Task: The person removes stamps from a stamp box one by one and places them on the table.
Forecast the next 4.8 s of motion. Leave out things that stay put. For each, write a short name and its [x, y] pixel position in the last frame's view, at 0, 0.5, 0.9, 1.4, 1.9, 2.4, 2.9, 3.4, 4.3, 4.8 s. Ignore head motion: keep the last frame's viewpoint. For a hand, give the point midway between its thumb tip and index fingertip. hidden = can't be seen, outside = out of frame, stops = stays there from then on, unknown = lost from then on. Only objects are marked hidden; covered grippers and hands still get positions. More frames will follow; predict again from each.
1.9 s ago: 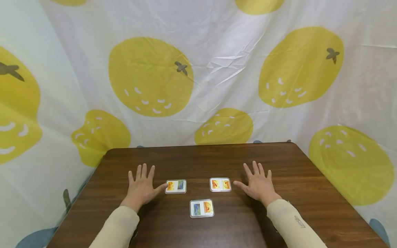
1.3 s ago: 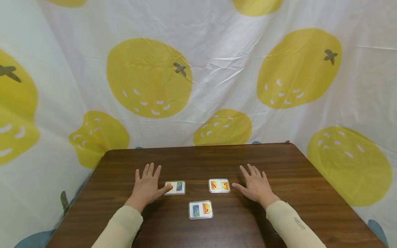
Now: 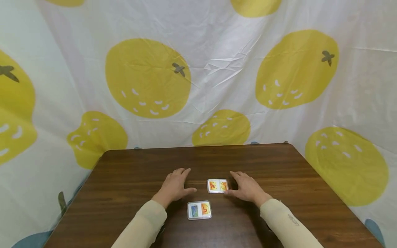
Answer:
left hand: [196, 176] [202, 177] [207, 178] [211, 179] [212, 180] stops

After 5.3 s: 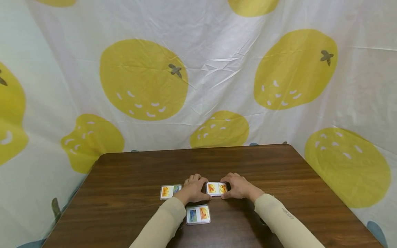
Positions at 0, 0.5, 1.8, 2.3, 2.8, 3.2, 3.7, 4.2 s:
clear plastic stamp box lid: [217, 189] [217, 189] [219, 187] [225, 187] [235, 186] [243, 185] [251, 185] [253, 187]
right hand: [222, 186] [222, 186] [225, 184] [230, 184] [239, 183] [247, 182] [254, 183] [256, 184]

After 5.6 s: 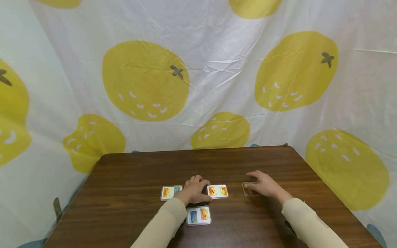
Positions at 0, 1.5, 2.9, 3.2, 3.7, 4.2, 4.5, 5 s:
yellow and orange postage stamp: [223, 191] [223, 191] [224, 190] [223, 189] [223, 188] [223, 187] [225, 186] [228, 185]
right hand: [245, 176] [227, 181] [226, 183] [226, 182] [227, 181] [226, 181] [228, 181] [230, 179]

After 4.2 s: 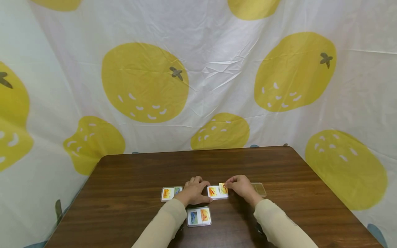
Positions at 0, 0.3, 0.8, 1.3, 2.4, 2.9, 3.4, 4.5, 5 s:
yellow and orange postage stamp: [223, 188] [225, 187] [228, 185] [229, 191] [232, 205] stops
right hand: [226, 182] [228, 181] [230, 180] [232, 184] [234, 198] [236, 196] [234, 196] [226, 184] [227, 180]

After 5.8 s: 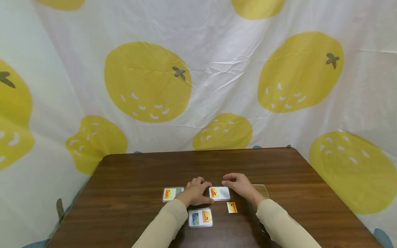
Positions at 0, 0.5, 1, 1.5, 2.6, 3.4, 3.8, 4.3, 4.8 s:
right hand: [224, 177] [221, 178] [219, 180] [218, 183] [219, 184] [219, 183] [219, 183] [222, 181] [223, 183]

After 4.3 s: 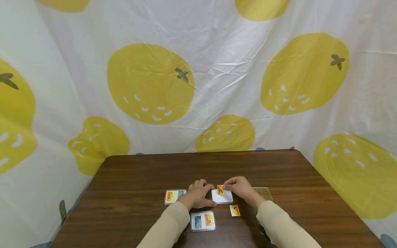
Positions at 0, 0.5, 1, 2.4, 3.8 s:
orange postage stamp with red streaks: [221, 190] [222, 192] [224, 196] [224, 210] [224, 212]
right hand: [224, 184] [226, 185] [227, 189] [228, 202] [230, 196]

